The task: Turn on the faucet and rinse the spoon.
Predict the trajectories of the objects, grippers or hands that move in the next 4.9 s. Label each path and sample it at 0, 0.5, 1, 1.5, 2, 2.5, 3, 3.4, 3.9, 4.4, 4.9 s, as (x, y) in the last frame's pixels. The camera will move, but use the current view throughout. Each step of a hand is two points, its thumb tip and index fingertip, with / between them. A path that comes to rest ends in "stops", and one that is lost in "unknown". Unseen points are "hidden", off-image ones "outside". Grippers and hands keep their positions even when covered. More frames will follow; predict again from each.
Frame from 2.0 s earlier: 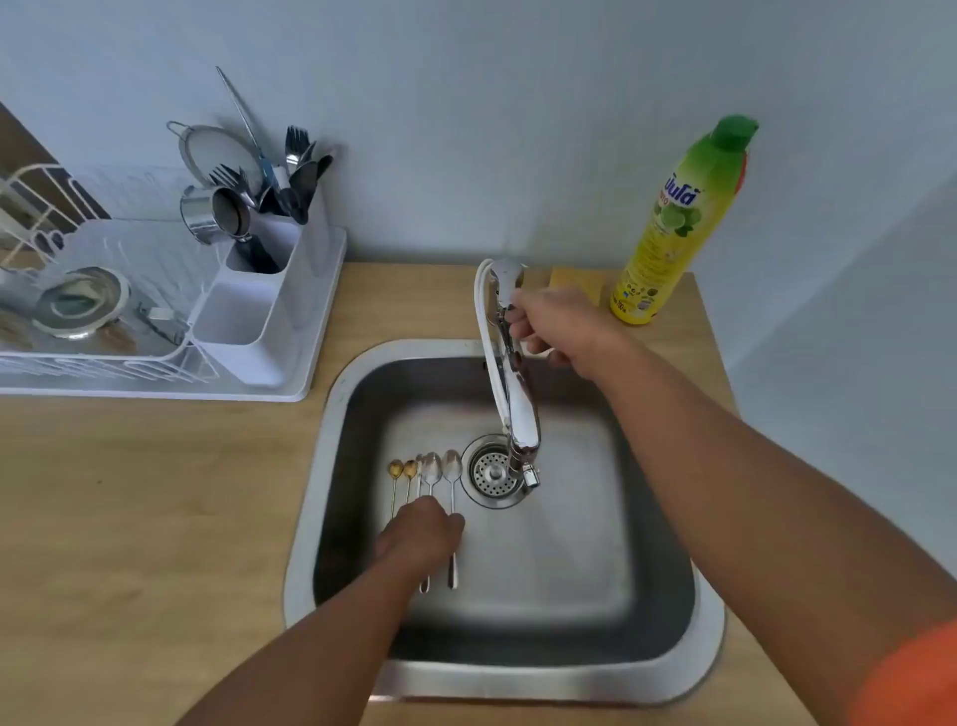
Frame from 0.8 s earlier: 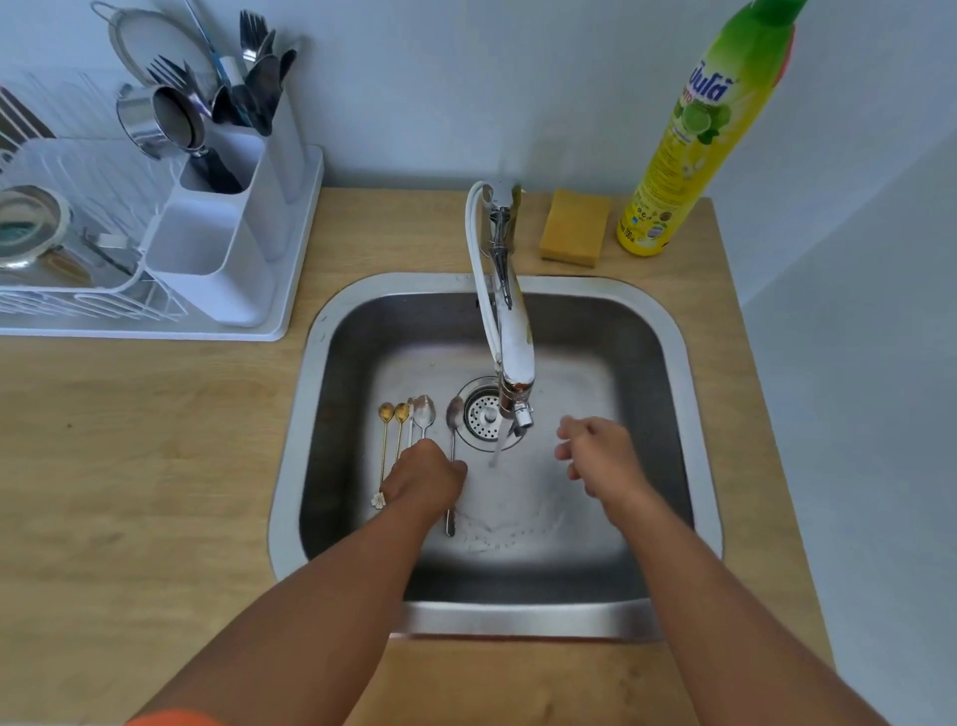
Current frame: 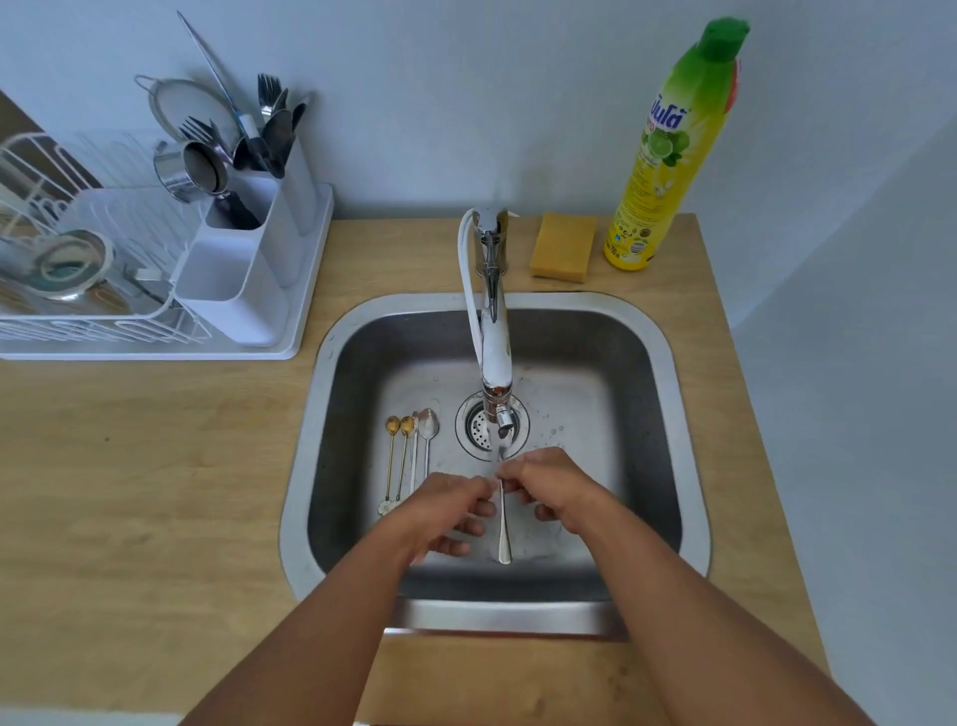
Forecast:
silver teaspoon: (501, 497) (517, 513) (534, 507) (537, 502) (531, 507) (534, 501) (528, 497) (536, 493) (529, 502) (518, 490) (518, 479)
left hand: (492, 481)/(492, 498) (511, 449)/(497, 453) (492, 454)/(496, 460) (486, 439)/(499, 455) (488, 433)/(498, 448) (480, 435)/(492, 450) (508, 445)/(491, 452) (476, 449)/(488, 452) (504, 442)/(500, 450) (480, 428)/(500, 442) (506, 431)/(497, 457)
right hand: (499, 474)/(498, 481) (512, 492)/(514, 503) (518, 489)/(514, 500) (521, 484)/(522, 498) (516, 482)/(517, 496) (518, 483)/(521, 498) (515, 479)/(518, 492) (521, 477)/(524, 494) (517, 485)/(521, 503) (513, 474)/(516, 487) (513, 469)/(509, 468)

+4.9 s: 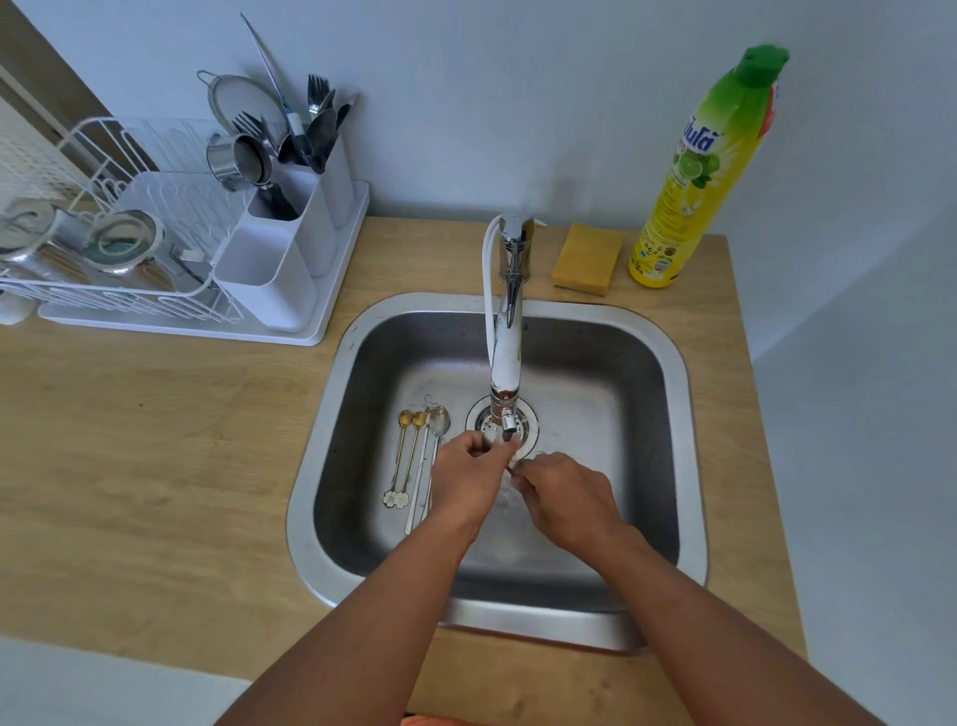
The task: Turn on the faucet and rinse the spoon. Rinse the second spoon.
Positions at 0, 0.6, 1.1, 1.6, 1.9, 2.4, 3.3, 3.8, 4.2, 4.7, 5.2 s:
silver teaspoon: (520, 484) (528, 496) (524, 504) (522, 491) (516, 500) (502, 482) (497, 485) (540, 470) (547, 486) (539, 485) (539, 486)
silver teaspoon: (432, 464) (432, 464) (432, 464) (432, 464) (432, 464) (432, 464) (432, 464) (432, 464) (432, 464) (435, 476) (458, 484)
left hand: (513, 435)/(501, 460) (507, 441)/(503, 454) (487, 435)/(510, 439) (489, 416)/(507, 427) (488, 426)/(496, 437) (500, 480)/(516, 489) (501, 479)/(509, 489) (503, 507)/(500, 510) (427, 458)/(423, 460) (433, 474)/(424, 485) (456, 479)/(452, 500)
right hand: (517, 474)/(513, 472) (522, 482)/(523, 496) (514, 484)/(517, 503) (517, 476)/(517, 493) (515, 476)/(509, 496) (505, 441)/(497, 457) (509, 441)/(497, 454) (542, 445)/(535, 451) (556, 459)/(550, 472) (544, 460)/(542, 478) (535, 461)/(537, 472)

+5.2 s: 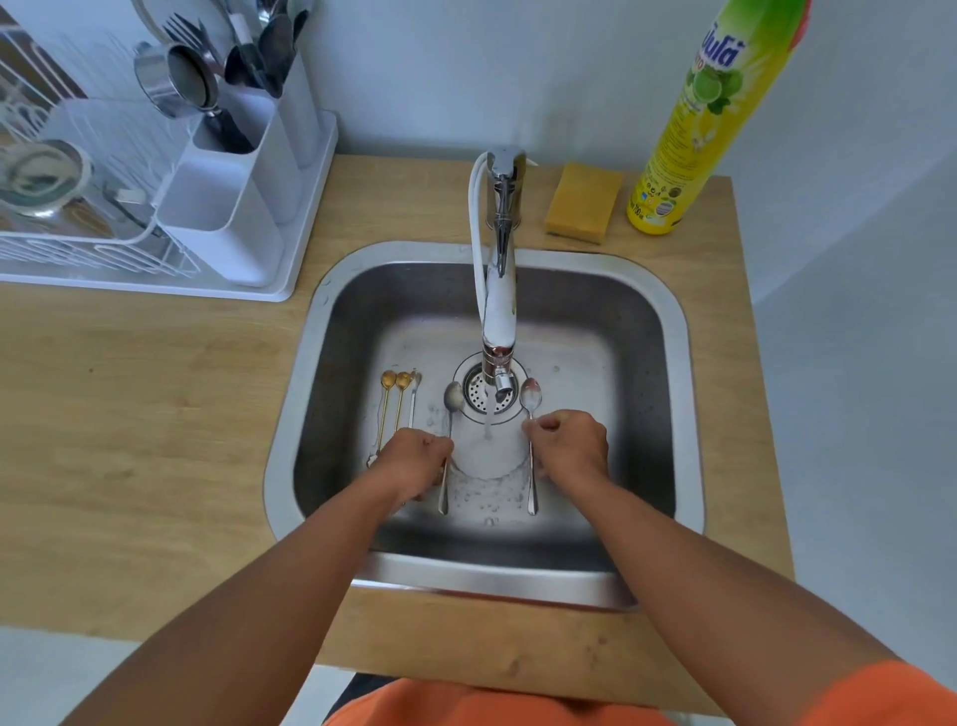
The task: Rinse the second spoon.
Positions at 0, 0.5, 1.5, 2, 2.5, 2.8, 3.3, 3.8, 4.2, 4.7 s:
silver teaspoon: (447, 448) (489, 468) (544, 476) (539, 475) (524, 467) (525, 458) (522, 466) (533, 467) (529, 475) (508, 466)
left hand: (444, 441)/(441, 463) (488, 456)/(498, 470) (480, 413)/(483, 407) (479, 400)/(495, 408) (489, 387)/(496, 421) (470, 388)/(499, 415) (504, 398)/(501, 409) (492, 387)/(496, 412) (492, 427)/(494, 419) (469, 379)/(483, 382)
right hand: (527, 421)/(528, 432) (482, 430)/(487, 435) (512, 442)/(509, 447) (513, 437)/(512, 450) (497, 441)/(495, 451) (501, 433)/(499, 443) (501, 435)/(501, 448) (508, 435)/(506, 449) (507, 440)/(509, 457) (495, 426)/(492, 446)

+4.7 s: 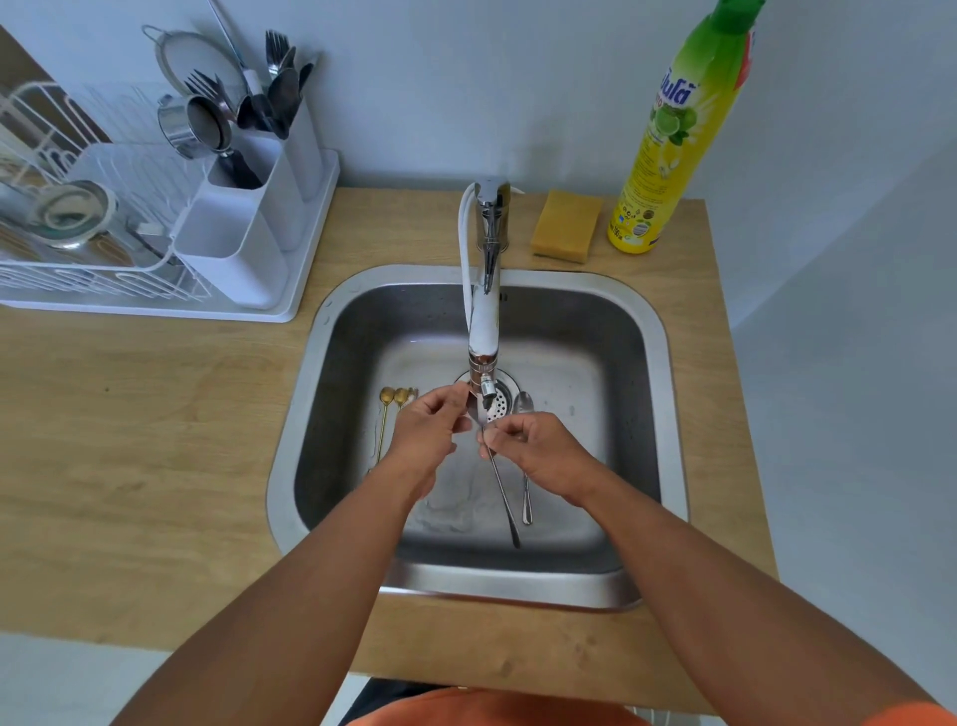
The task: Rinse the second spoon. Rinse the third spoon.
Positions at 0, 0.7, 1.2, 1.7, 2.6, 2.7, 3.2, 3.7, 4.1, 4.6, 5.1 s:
silver teaspoon: (496, 470) (516, 470) (547, 454) (542, 461) stops
slim silver spoon: (408, 430) (408, 430) (410, 448) (417, 464) (491, 499) (501, 494) (519, 488) (517, 472) (520, 477) stops
left hand: (461, 391)/(475, 392) (462, 395)/(488, 420) (412, 453)/(406, 459) (418, 464)/(412, 483) (483, 477)/(486, 487) (475, 457)/(480, 469) (474, 410)/(481, 421) (484, 412)/(484, 416) (475, 424)/(484, 425) (469, 407)/(485, 426) (481, 404)/(490, 421)
right hand: (487, 435)/(484, 454) (501, 439)/(499, 455) (556, 425)/(544, 437) (552, 431)/(554, 442) (481, 449)/(484, 454) (485, 455)/(488, 459) (497, 461)/(497, 467) (498, 448)/(499, 459) stops

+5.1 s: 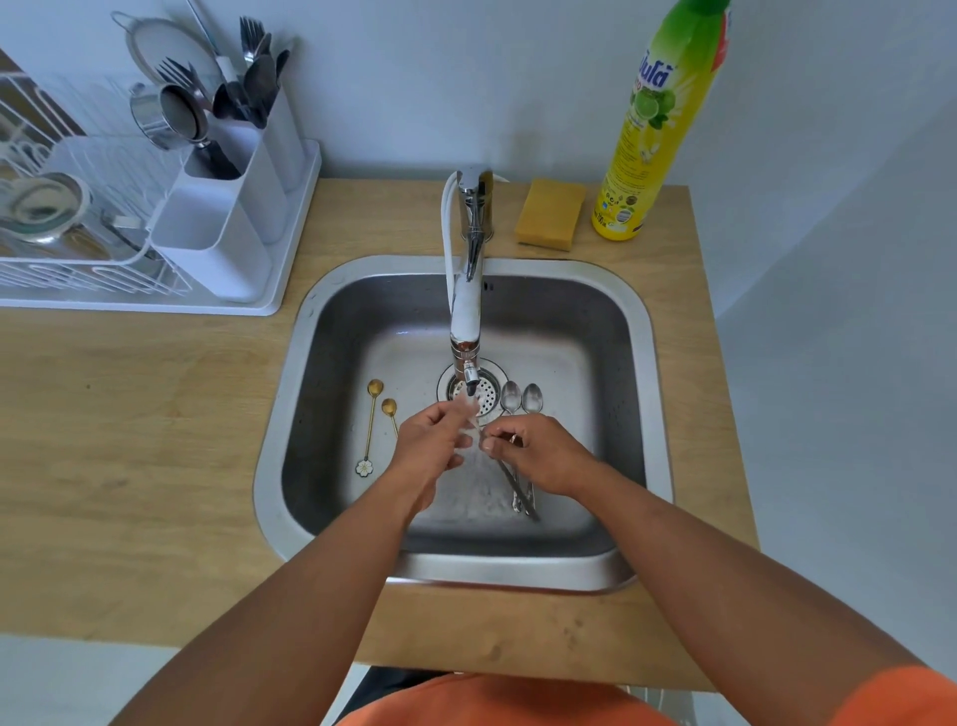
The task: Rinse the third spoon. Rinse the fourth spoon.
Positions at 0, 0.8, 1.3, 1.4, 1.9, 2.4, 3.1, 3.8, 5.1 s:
slim silver spoon: (504, 466) (501, 462) (505, 459) (505, 457) (503, 466) (494, 467) (515, 456) (551, 451) (545, 452)
gold spoon with flower handle: (399, 442) (399, 442) (399, 442) (399, 442) (399, 442) (399, 442) (399, 442) (398, 442) (475, 450)
left hand: (468, 394)/(477, 411) (460, 392)/(474, 411) (482, 406)/(475, 420) (473, 395)/(475, 418) (466, 400)/(485, 411) (450, 390)/(471, 397) (460, 407)/(461, 410) (400, 445)/(390, 462) (476, 457)/(473, 483)
right hand: (483, 442)/(483, 454) (483, 439)/(482, 452) (489, 444)/(483, 451) (487, 445)/(483, 453) (487, 443)/(486, 457) (477, 443)/(481, 461) (498, 434)/(494, 446) (562, 424)/(555, 429) (479, 434)/(485, 448)

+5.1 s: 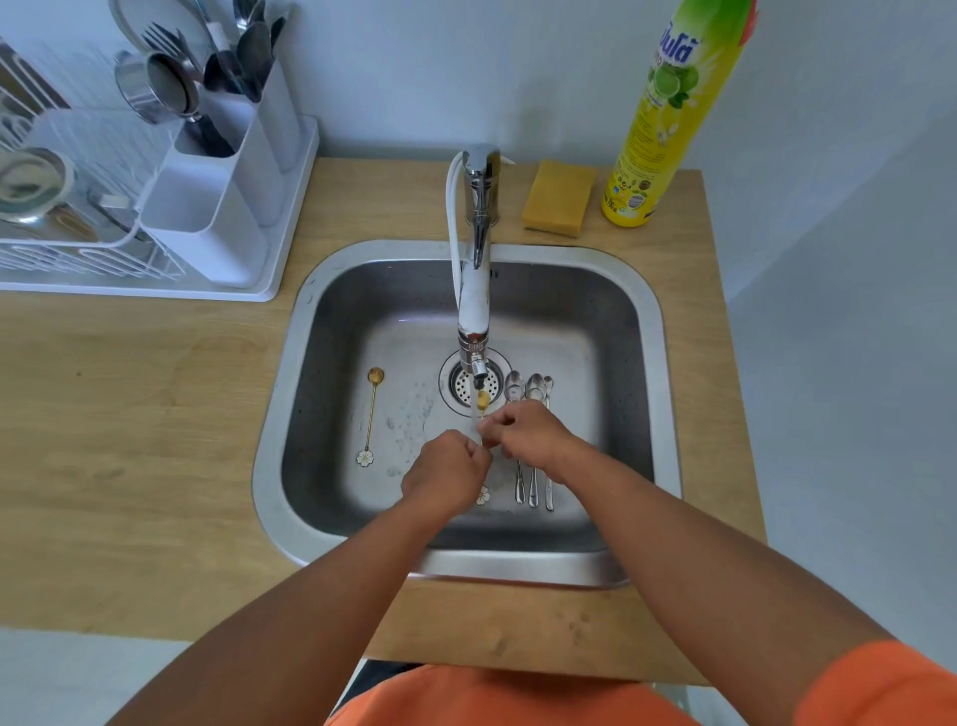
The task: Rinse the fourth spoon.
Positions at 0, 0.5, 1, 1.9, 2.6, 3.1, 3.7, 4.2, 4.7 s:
gold spoon with flower handle: (483, 446) (491, 459) (502, 458) (498, 463) (505, 455) (505, 447) (499, 453) (479, 432) (475, 430)
left hand: (479, 448)/(477, 475) (477, 404)/(476, 411) (469, 400)/(483, 412) (474, 399)/(474, 410) (475, 395)/(490, 398) (473, 399)/(480, 406) (468, 390)/(479, 405) (476, 419)/(487, 423) (484, 414)/(483, 422)
right hand: (482, 425)/(488, 439) (481, 431)/(482, 442) (489, 437)/(492, 449) (483, 437)/(488, 453) (487, 424)/(499, 444) (492, 422)/(493, 440) (487, 427)/(487, 446) (478, 402)/(476, 405) (478, 397)/(475, 402)

